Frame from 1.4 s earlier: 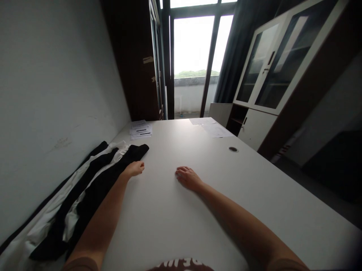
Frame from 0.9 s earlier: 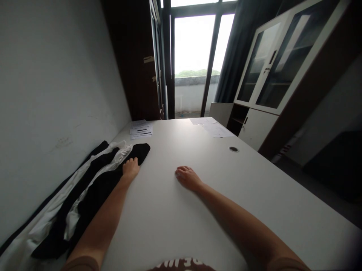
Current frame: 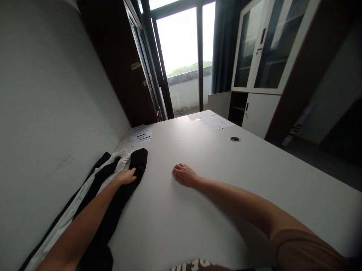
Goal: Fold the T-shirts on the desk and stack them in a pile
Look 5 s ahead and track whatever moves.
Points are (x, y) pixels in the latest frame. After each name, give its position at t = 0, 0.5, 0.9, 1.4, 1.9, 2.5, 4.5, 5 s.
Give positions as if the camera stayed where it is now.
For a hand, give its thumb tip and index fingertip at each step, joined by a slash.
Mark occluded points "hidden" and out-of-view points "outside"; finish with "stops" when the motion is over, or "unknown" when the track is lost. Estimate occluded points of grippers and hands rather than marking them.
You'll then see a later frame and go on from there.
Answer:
black T-shirt with pink lettering: (118, 202) (151, 201) (154, 196) (164, 207) (169, 200) (171, 202) (161, 180) (159, 178)
left hand: (136, 178)/(136, 173) (173, 165)/(174, 162) (162, 168)/(161, 170) (175, 193)/(175, 188) (173, 164)/(172, 158) (173, 164)/(172, 157) (132, 167)/(133, 163) (145, 169)/(145, 166)
right hand: (176, 176)/(173, 175) (181, 150)/(180, 152) (174, 159)/(175, 154) (179, 158)/(179, 157) (176, 156)/(176, 153) (176, 161)/(179, 159) (202, 146)/(199, 150) (192, 147)/(191, 145)

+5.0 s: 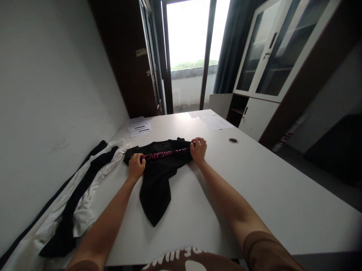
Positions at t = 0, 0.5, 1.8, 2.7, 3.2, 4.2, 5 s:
black T-shirt with pink lettering: (159, 170) (166, 171) (176, 185) (173, 188) (173, 190) (172, 172) (169, 166)
left hand: (144, 160)/(144, 158) (182, 192)/(181, 193) (151, 184)/(148, 184) (153, 154)/(154, 154) (154, 150)/(150, 148) (148, 128)/(147, 127) (214, 206)/(211, 191)
right hand: (193, 143)/(192, 142) (183, 151)/(184, 148) unknown

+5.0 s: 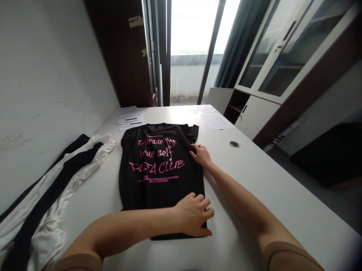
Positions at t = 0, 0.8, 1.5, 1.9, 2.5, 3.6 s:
left hand: (214, 235)/(211, 213) (210, 221)/(206, 206) (229, 249)/(231, 242) (220, 257)/(225, 238) (120, 206)/(119, 196) (88, 242)/(94, 236)
right hand: (192, 151)/(192, 145) (196, 151)/(193, 149) (193, 144)/(197, 141) (206, 140)/(207, 137) (208, 140)/(211, 137) (187, 153)/(190, 147)

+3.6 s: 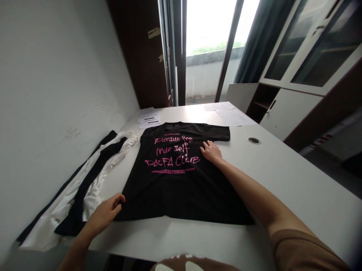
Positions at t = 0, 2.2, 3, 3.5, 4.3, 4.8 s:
left hand: (120, 206)/(123, 204) (138, 131)/(137, 129) (134, 175)/(137, 168) (135, 176)/(137, 170) (233, 231)/(230, 225) (233, 229)/(230, 224)
right hand: (201, 148)/(204, 142) (202, 151)/(205, 145) (213, 149)/(210, 147) stops

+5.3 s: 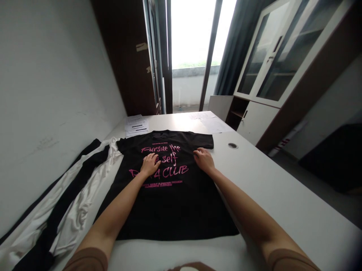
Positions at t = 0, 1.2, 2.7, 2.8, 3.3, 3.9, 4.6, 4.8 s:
left hand: (161, 159)/(161, 155) (136, 166)/(134, 161) (145, 160)/(143, 154) (141, 159)/(138, 153) (146, 160)/(146, 157) (145, 168)/(142, 160) (150, 163)/(148, 157) (160, 159)/(160, 153)
right hand: (195, 156)/(193, 152) (186, 162)/(186, 155) (179, 156)/(180, 150) (185, 154)/(187, 148) (181, 161)/(180, 152) (182, 162)/(182, 154) (173, 165)/(172, 156) (164, 161)/(164, 154)

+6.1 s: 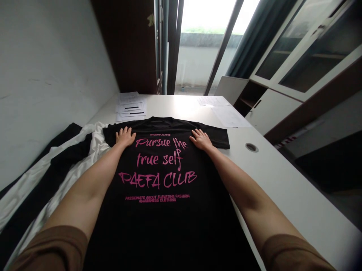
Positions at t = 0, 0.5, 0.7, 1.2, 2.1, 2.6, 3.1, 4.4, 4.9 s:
black T-shirt with pink lettering: (159, 181) (159, 181) (159, 181) (159, 181) (159, 184) (159, 183) (160, 183) (150, 186) (146, 185)
left hand: (136, 133)/(131, 129) (151, 130)/(149, 125) (146, 128)/(143, 123) (149, 131)/(149, 129) (166, 156)/(166, 145) (212, 224)/(216, 198) (246, 260)/(253, 248) (182, 256)/(186, 250) (168, 264)/(175, 255)
right hand: (190, 137)/(192, 131) (177, 133)/(178, 127) (183, 130)/(185, 125) (189, 129)/(189, 127) (221, 133)/(223, 132) (227, 137)/(230, 137) (227, 136)/(228, 136) (190, 108)/(195, 111) (169, 109)/(175, 111)

